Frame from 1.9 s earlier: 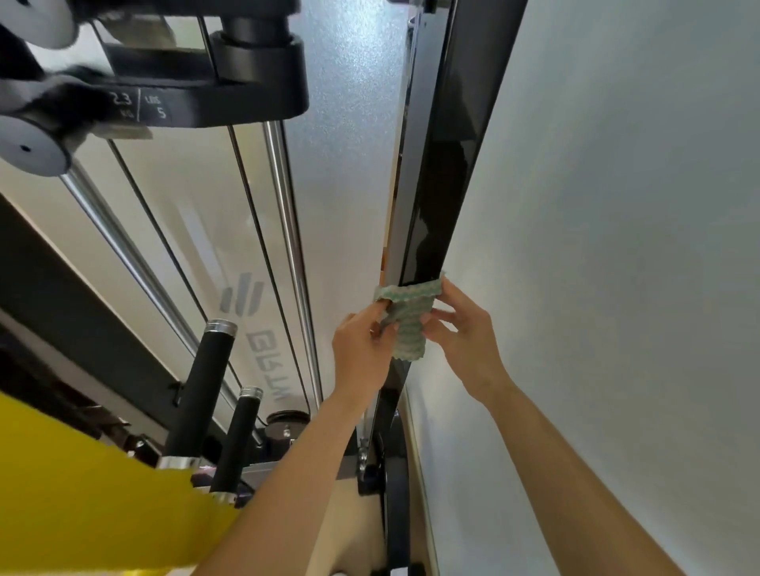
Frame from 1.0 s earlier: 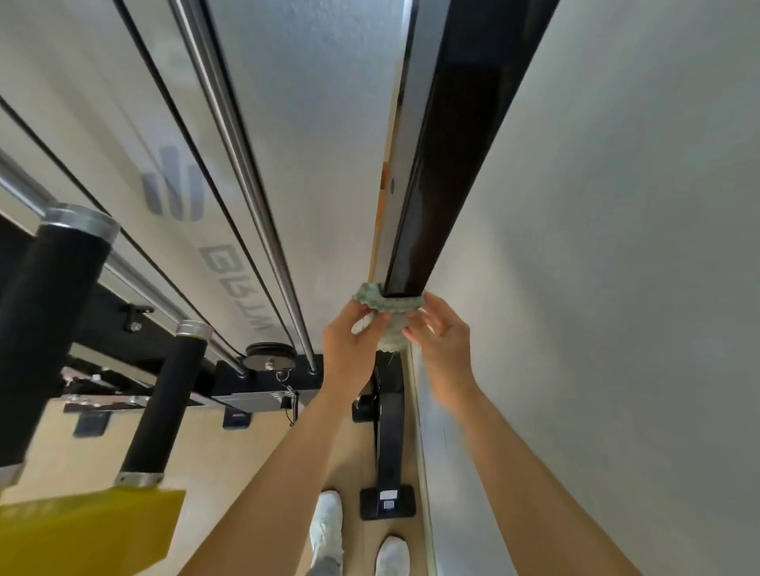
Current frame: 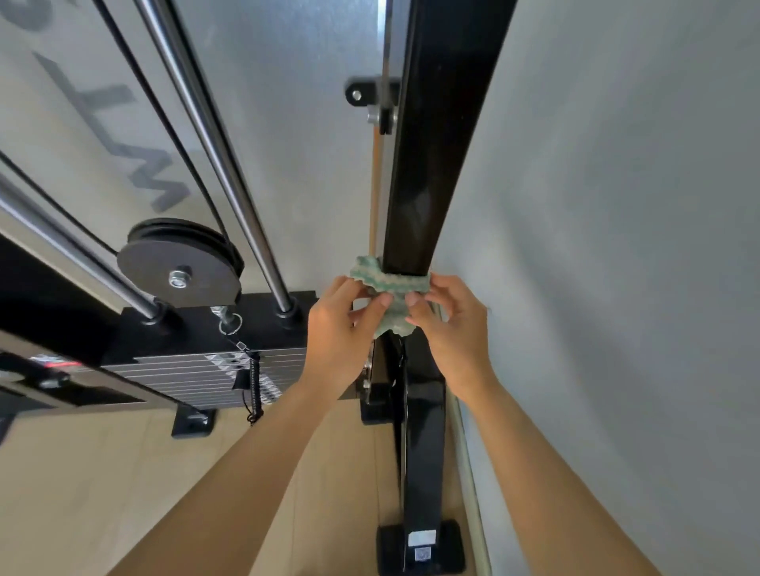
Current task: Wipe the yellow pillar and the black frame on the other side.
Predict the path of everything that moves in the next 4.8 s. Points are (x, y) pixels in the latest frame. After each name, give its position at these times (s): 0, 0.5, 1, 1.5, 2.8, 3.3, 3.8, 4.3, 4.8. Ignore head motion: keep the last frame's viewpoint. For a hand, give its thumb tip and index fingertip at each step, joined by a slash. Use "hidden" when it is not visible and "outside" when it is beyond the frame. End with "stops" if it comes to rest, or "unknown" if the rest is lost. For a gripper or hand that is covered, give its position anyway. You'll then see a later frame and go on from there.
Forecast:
green cleaning cloth: (391, 292) (386, 346) (390, 372) (418, 396) (413, 426) (419, 389) (422, 398) (419, 438) (419, 450)
left hand: (383, 295)/(377, 292) (379, 354)/(377, 368) (379, 374)/(376, 383) (401, 400)/(400, 394) (385, 405)/(388, 372) (397, 408)/(402, 377) (410, 406)/(402, 374) (411, 438)/(400, 410) (406, 419)/(403, 420)
right hand: (408, 294)/(417, 274) (395, 348)/(398, 339) (406, 368)/(402, 365) (417, 407)/(428, 364) (408, 446)/(423, 406) (413, 369)/(424, 339) (429, 404)/(442, 363) (428, 436)/(440, 408) (431, 429)/(444, 409)

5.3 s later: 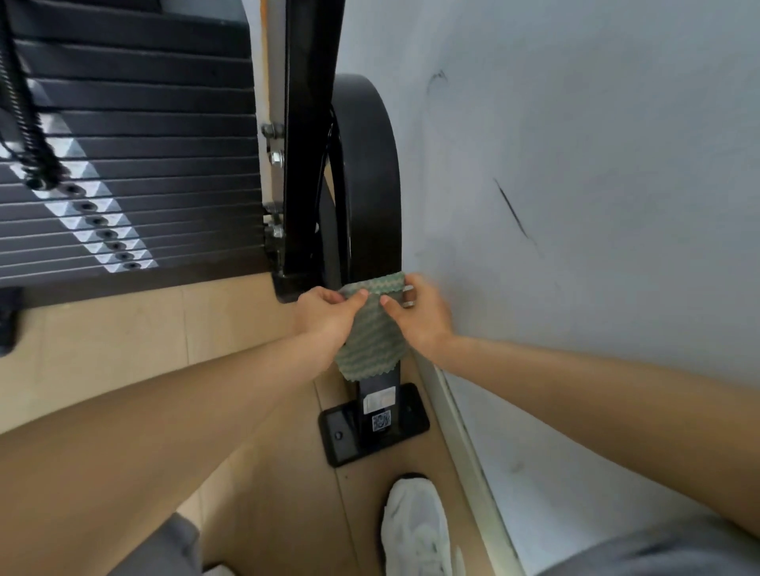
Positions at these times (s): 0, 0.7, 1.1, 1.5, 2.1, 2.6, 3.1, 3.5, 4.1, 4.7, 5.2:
green cleaning cloth: (373, 325) (372, 419) (376, 361) (367, 264) (326, 222) (332, 250) (332, 213) (331, 271) (333, 281) (328, 233) (328, 247)
left hand: (365, 284)/(347, 301) (366, 386)/(356, 395) (364, 329)/(348, 329) (342, 232)/(335, 239) (286, 178)/(283, 178) (321, 215)/(336, 223) (341, 206)/(332, 195) (334, 268)/(330, 250) (334, 265)/(336, 255) (303, 199)/(327, 212) (315, 209)/(342, 229)
right hand: (382, 295)/(391, 282) (379, 392)/(386, 386) (380, 343)/(386, 326) (390, 223)/(393, 227) (369, 195)/(354, 174) (358, 234)/(352, 169) (358, 234)/(354, 167) (368, 235)/(353, 172) (368, 236)/(353, 171) (365, 239)/(355, 170) (360, 241)/(354, 169)

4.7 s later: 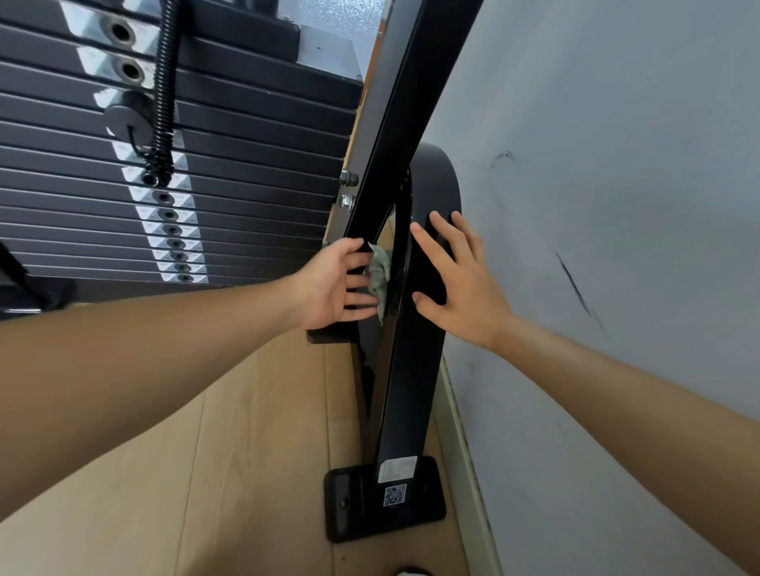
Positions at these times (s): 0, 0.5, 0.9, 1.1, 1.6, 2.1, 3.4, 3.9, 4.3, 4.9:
green cleaning cloth: (379, 279) (376, 293) (382, 238) (381, 249) (369, 337) (361, 377) (364, 325) (367, 336) (360, 344) (353, 384)
left hand: (364, 243)/(381, 260) (373, 253)/(392, 278) (368, 199)/(399, 224) (373, 215)/(402, 242) (376, 301)/(379, 316) (366, 349)/(377, 347) (355, 366)/(373, 341) (348, 372)/(374, 359) (358, 340)/(363, 341) (349, 361)/(349, 375)
right hand: (417, 291)/(421, 224) (412, 291)/(420, 222) (411, 292)/(420, 226) (411, 293)/(420, 227) (399, 291)/(419, 229) (392, 286)/(421, 229) stops

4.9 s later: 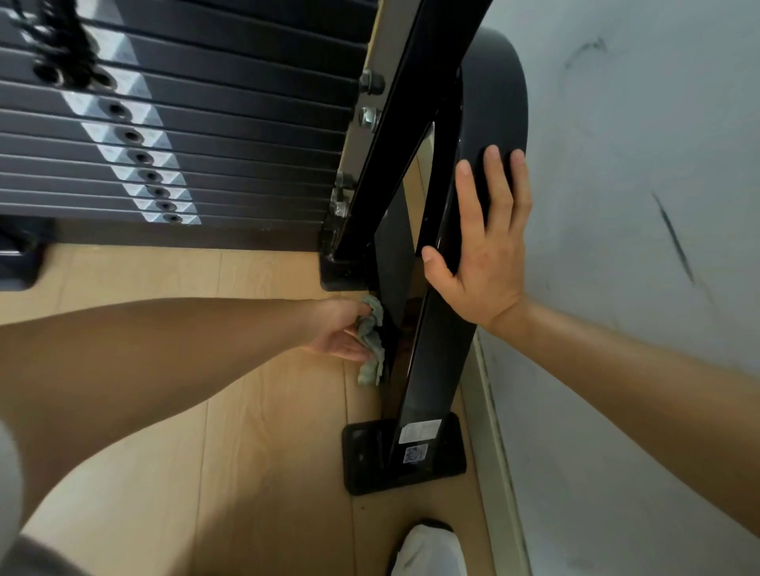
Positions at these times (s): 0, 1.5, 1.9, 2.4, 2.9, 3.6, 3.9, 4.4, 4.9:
green cleaning cloth: (372, 338) (515, 142) (540, 148) (523, 238) (511, 253) (492, 307) (467, 386) (458, 417) (453, 425)
left hand: (368, 315)/(368, 329) (478, 179)/(485, 110) (453, 262)/(490, 182) (447, 288)/(485, 188) (442, 287)/(478, 190) (431, 324)/(464, 246) stops
right hand: (425, 232)/(467, 163) (539, 113)/(526, 108) (538, 142)/(546, 148) (528, 217)/(502, 229) (499, 247)/(492, 240) (476, 299)/(478, 290) (448, 376)/(461, 371) (445, 407)/(452, 396) (438, 419)/(447, 399)

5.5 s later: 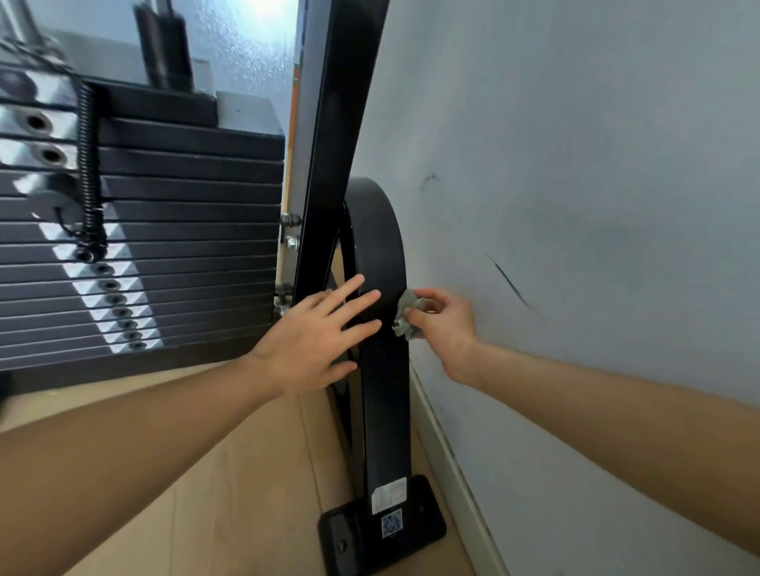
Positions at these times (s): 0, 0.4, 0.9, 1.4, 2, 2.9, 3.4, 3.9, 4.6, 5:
green cleaning cloth: (408, 315) (391, 246) (376, 292) (374, 348) (374, 312) (351, 177) (301, 241) (327, 215) (334, 142) (349, 111)
left hand: (355, 365)/(377, 317) (343, 309)/(348, 277) (364, 326)/(362, 301) (365, 369)/(357, 359) (365, 331)/(359, 323) (308, 190)/(318, 169) (334, 161)/(322, 180) (323, 131)/(321, 149) (309, 74)/(303, 51) (335, 55)/(323, 14)
right hand: (403, 313)/(408, 296) (397, 288)/(382, 252) (377, 323)/(376, 306) (377, 366)/(375, 355) (383, 336)/(376, 315) (392, 159)/(388, 162) (357, 174)/(358, 176) (360, 217)/(360, 208) (375, 114)/(368, 98) (371, 74)/(376, 41)

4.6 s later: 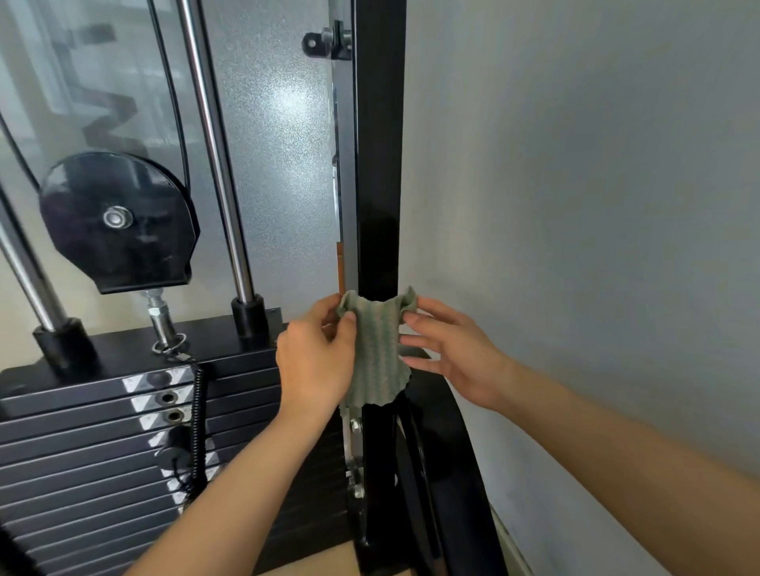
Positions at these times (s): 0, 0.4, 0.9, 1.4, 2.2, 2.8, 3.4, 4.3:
green cleaning cloth: (375, 348) (382, 326) (382, 210) (390, 22) outside hidden hidden hidden
left hand: (348, 309)/(342, 291) (365, 292)/(352, 268) (362, 160)/(350, 140) outside outside unknown
right hand: (404, 319)/(397, 305) (395, 294)/(394, 270) (394, 183)/(398, 159) (393, 8)/outside outside unknown

